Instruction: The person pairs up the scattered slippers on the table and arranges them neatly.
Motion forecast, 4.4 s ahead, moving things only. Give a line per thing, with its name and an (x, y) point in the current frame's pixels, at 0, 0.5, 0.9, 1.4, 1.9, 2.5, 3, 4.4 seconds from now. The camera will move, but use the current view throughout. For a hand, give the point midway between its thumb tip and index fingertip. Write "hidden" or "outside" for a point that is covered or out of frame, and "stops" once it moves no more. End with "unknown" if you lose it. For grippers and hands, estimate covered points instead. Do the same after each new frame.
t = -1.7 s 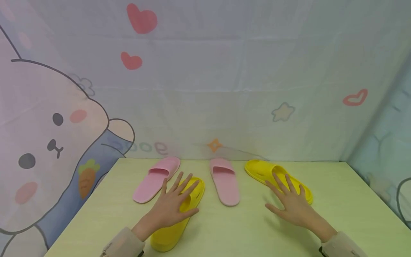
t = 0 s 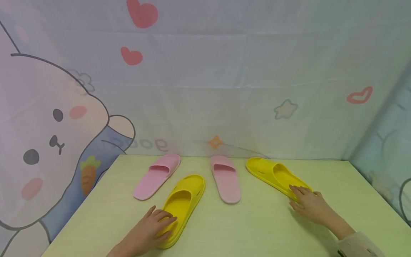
yellow slipper: (182, 207) (182, 207) (181, 207) (182, 207) (182, 208) (182, 210) (184, 212) (202, 227)
yellow slipper: (280, 178) (280, 178) (280, 178) (280, 178) (280, 178) (281, 180) (283, 184) (290, 187)
left hand: (175, 220) (174, 226) (175, 228) (175, 231) (174, 233) (174, 234) (175, 236) (180, 251)
right hand: (283, 190) (284, 191) (286, 190) (286, 191) (287, 194) (289, 197) (293, 204) (299, 206)

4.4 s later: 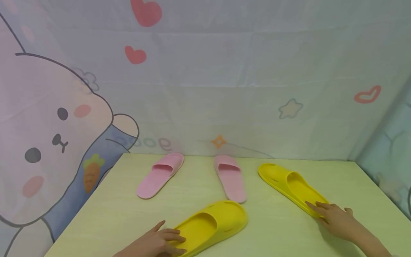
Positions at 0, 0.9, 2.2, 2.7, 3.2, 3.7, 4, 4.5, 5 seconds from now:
yellow slipper: (205, 227) (242, 229) (259, 221) (258, 220) (260, 216) (265, 211) (265, 207) (264, 199) (262, 191)
yellow slipper: (294, 188) (298, 189) (305, 191) (305, 191) (307, 193) (306, 193) (305, 193) (303, 193) (301, 192)
left hand: (183, 250) (217, 249) (236, 242) (231, 240) (238, 241) (253, 238) (256, 235) (258, 224) (257, 217)
right hand: (303, 207) (309, 209) (313, 212) (324, 218) (324, 221) (321, 222) (317, 221) (310, 221) (304, 219)

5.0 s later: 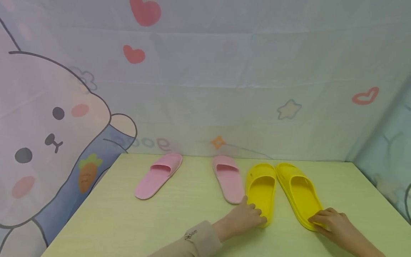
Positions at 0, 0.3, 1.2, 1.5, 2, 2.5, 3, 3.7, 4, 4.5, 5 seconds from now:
yellow slipper: (261, 192) (260, 189) (259, 189) (259, 188) (257, 185) stops
yellow slipper: (300, 193) (298, 192) (298, 192) (297, 192) (290, 188) (286, 185) stops
left hand: (256, 218) (253, 213) (247, 217) (248, 216) (252, 212) (253, 209) (255, 209) (259, 209) (260, 211) (248, 210) (232, 204)
right hand: (303, 220) (299, 219) (300, 220) (297, 218) (290, 212) (283, 207) (280, 205) (284, 205) (284, 205) (276, 200) (264, 195)

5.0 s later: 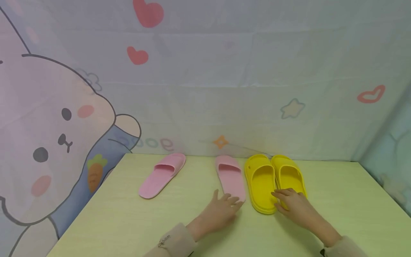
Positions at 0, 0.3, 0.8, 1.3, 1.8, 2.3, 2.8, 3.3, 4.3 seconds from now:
pink slipper: (162, 176) (162, 176) (162, 176) (162, 176) (162, 176) (162, 176) (163, 176) (164, 177) (171, 180)
left hand: (236, 204) (220, 199) (189, 198) (173, 193) (159, 190) (151, 194) (153, 196) (153, 199) (160, 202)
right hand: (267, 194) (261, 196) (253, 197) (249, 196) (240, 198) (232, 198) (230, 198) (230, 199) (234, 204)

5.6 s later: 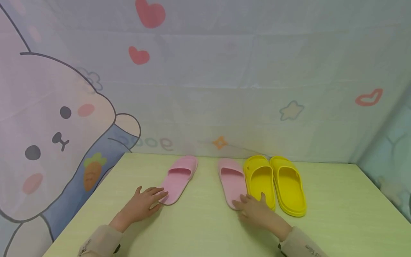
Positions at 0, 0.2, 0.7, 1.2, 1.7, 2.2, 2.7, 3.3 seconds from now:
pink slipper: (179, 179) (179, 179) (179, 179) (184, 181) (193, 181) (201, 182) (204, 182) (205, 181)
left hand: (167, 195) (167, 194) (170, 196) (175, 198) (184, 199) (193, 201) (197, 201) (200, 199)

